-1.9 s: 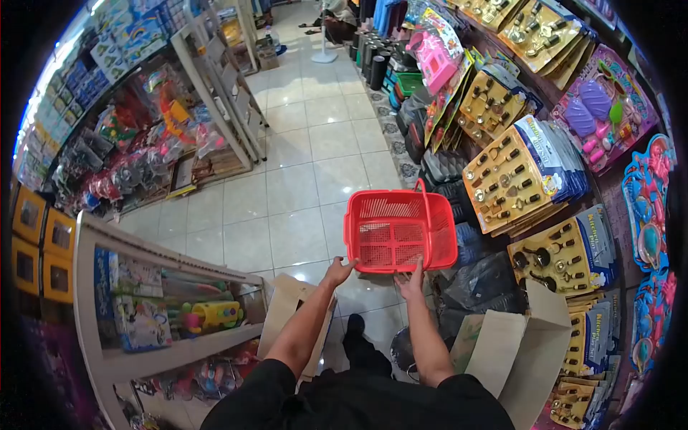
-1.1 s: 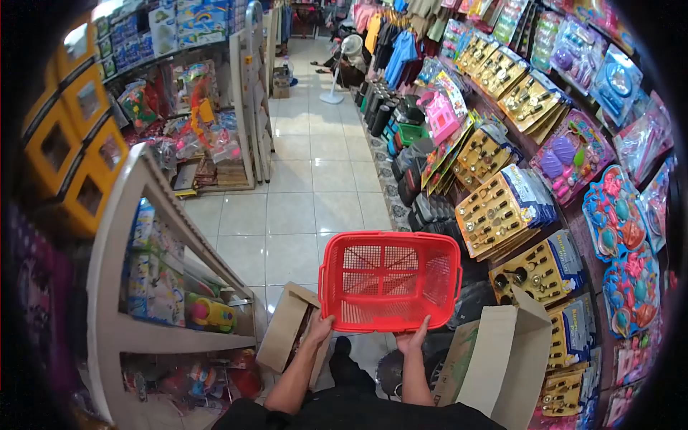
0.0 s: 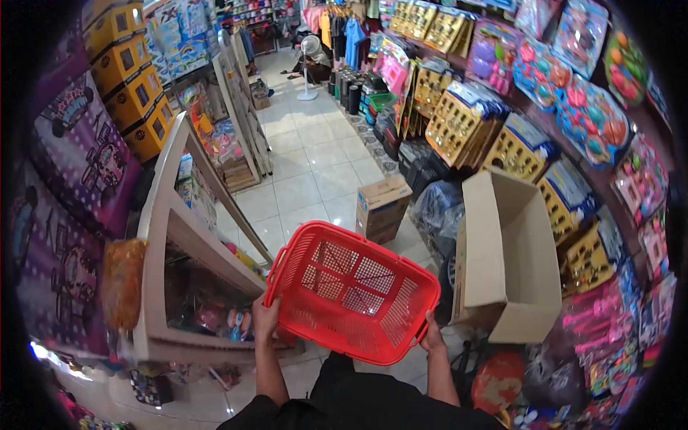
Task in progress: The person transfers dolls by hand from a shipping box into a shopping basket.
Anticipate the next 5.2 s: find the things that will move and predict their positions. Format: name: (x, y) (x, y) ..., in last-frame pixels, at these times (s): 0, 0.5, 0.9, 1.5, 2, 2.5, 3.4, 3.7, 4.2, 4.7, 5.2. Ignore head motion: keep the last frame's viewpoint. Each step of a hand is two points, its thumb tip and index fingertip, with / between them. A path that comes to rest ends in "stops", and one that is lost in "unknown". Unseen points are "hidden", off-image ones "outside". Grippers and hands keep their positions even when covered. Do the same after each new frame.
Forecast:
red plastic shopping basket: (354, 292) (363, 366) (395, 376) (454, 423) (497, 405) (513, 385) (522, 383) stops
large empty cardboard box: (507, 256) (507, 256) (507, 256) (507, 256) (507, 256) (507, 256) (507, 256) (507, 256) (508, 259) (488, 245) (431, 187)
left hand: (277, 298)/(277, 292) (291, 380)/(291, 377) (326, 378)/(323, 370) (424, 419)/(425, 412) (493, 388)/(490, 384) (508, 376)/(506, 365) (418, 390)/(410, 388) (433, 305)/(433, 309) (501, 280)/(488, 264) (480, 278)/(477, 261) (445, 226)/(437, 210)
right hand: (430, 312)/(415, 305) (451, 386)/(433, 375) (464, 417)/(452, 405) outside outside (522, 427)/(521, 420) (450, 406)/(444, 407) (525, 364)/(516, 361) (559, 317)/(560, 319) (550, 295)/(558, 289) (493, 216)/(500, 215)

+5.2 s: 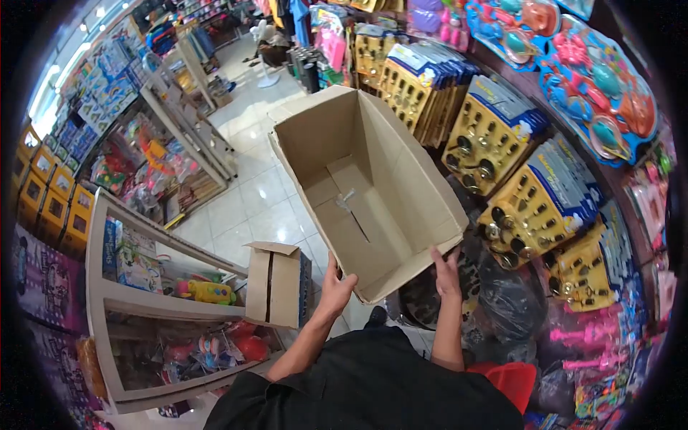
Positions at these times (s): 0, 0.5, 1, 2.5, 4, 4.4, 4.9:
large empty cardboard box: (368, 193) (335, 185) (335, 160) stops
cardboard shipping box with blue printed sides: (277, 286) (277, 286) (277, 286) (277, 286) (284, 290) (289, 293) (289, 294)
left hand: (352, 276)/(346, 250) (314, 239)/(306, 220) (309, 186)/(300, 181) (312, 367)/(309, 367) (271, 313)/(265, 328) (273, 313)/(273, 325) (263, 317)/(265, 325)
right hand: (433, 249)/(452, 235) (383, 225)/(399, 213) (365, 181)/(390, 179) (365, 297)/(367, 300) (263, 247)/(272, 234) (267, 258)/(272, 240) (271, 258)/(279, 245)

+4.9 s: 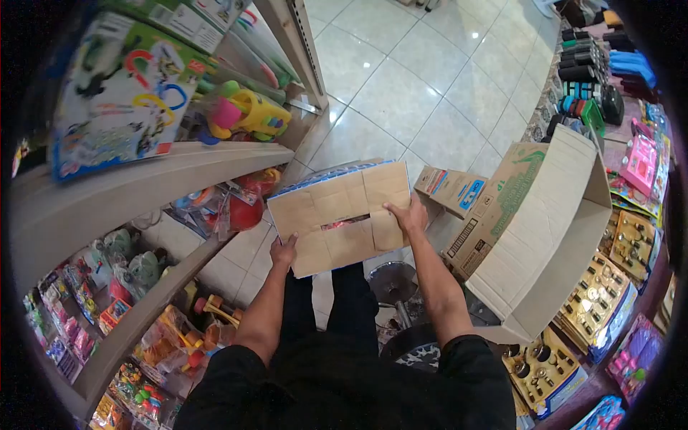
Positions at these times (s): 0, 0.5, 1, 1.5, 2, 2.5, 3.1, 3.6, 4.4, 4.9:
cardboard shipping box with blue printed sides: (344, 218) (330, 282) (355, 394) outside (432, 421) (435, 421) (436, 420) (436, 421) outside (422, 429)
left hand: (297, 235)/(288, 235) (264, 261)/(259, 253) (313, 369)/(302, 346) (417, 426)/(409, 414) (467, 403)/(467, 389) (456, 408)/(472, 403) (443, 415)/(459, 412) (415, 429)/outside outside outside
right hand: (386, 206)/(408, 195) (391, 299)/(405, 292) (386, 414)/(396, 409) outside outside outside outside (406, 428)/outside outside outside

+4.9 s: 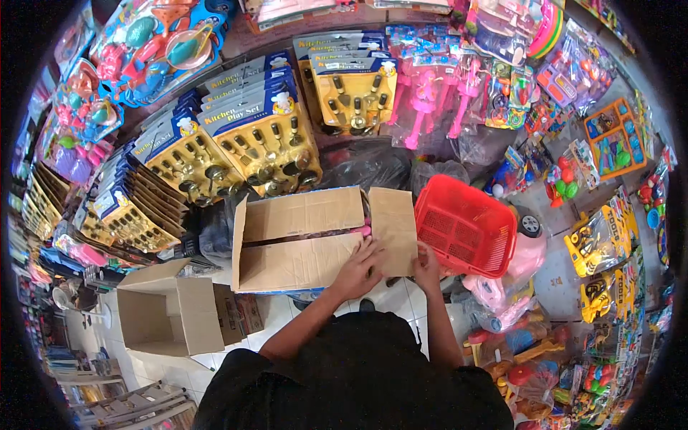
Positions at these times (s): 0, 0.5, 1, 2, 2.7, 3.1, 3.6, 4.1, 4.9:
cardboard shipping box with blue printed sides: (316, 239) (309, 241) (296, 241) (304, 253) (310, 257) (307, 251) (300, 259) (295, 253) (304, 239)
left hand: (383, 273)/(385, 250) (234, 269)/(207, 262) (211, 275)/(224, 276) (203, 308)/(200, 299) (277, 306)/(263, 291) (274, 296)/(269, 291) (240, 256)/(222, 233) (234, 219)/(228, 204) (240, 207)/(232, 205)
right hand: (414, 256)/(417, 244) (339, 257)/(344, 234) (323, 258)/(332, 231) (344, 291)/(348, 284) (342, 296)/(343, 278) (342, 286)/(344, 281) (346, 245)/(351, 238) (345, 213)/(346, 193) (337, 194)/(342, 176)

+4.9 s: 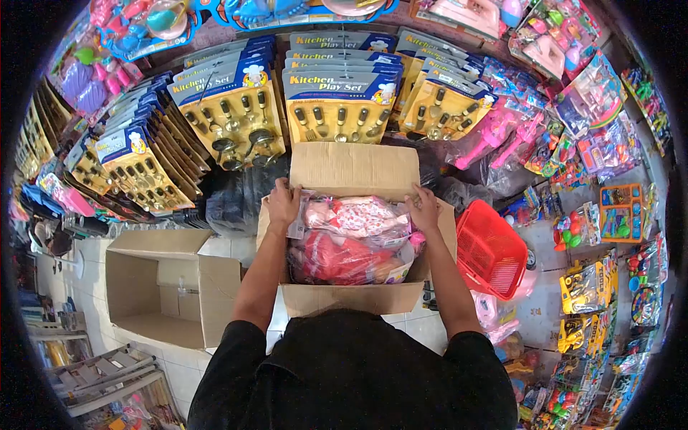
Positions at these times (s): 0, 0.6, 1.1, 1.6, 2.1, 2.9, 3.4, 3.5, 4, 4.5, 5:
bagged doll in white floral dress: (353, 216) (351, 216) (353, 213) (302, 226) (260, 250) (269, 256) (306, 300) (318, 306) hidden hidden hidden
bagged blonde doll in red dress: (344, 259) (344, 259) (344, 259) (344, 259) (340, 259) (407, 225) (498, 260) (512, 280) (487, 360) (495, 328) (515, 281)
left hand: (299, 187)/(286, 182) (345, 254)/(337, 231) (334, 243)/(335, 240) (285, 227)/(280, 216) (234, 261)/(240, 248) (242, 271)/(257, 248) (294, 308)/(320, 284) (308, 305)/(336, 285) unknown
right hand: (406, 199)/(414, 183) (388, 226)/(393, 215) (410, 213)/(408, 209) (374, 234)/(370, 225) (347, 272)/(350, 244) (431, 256)/(437, 228) (499, 299)/(509, 270) (502, 320)/(520, 293) (480, 375)/(503, 354) (509, 339)/(515, 320) (524, 306)/(530, 277)

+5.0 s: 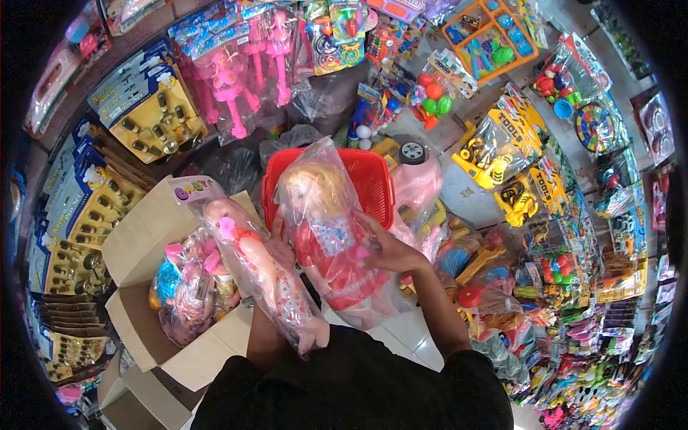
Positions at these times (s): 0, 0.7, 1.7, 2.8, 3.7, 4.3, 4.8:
bagged blonde doll in red dress: (331, 236) (344, 202) (322, 167) (316, 185) (318, 170) (310, 179) (322, 169)
right hand: (359, 267)/(355, 215) (363, 235)/(359, 184) (337, 168)/(321, 154) (335, 181)/(324, 177) (275, 186)/(266, 165) (270, 180)/(252, 165) (293, 195)/(285, 189)

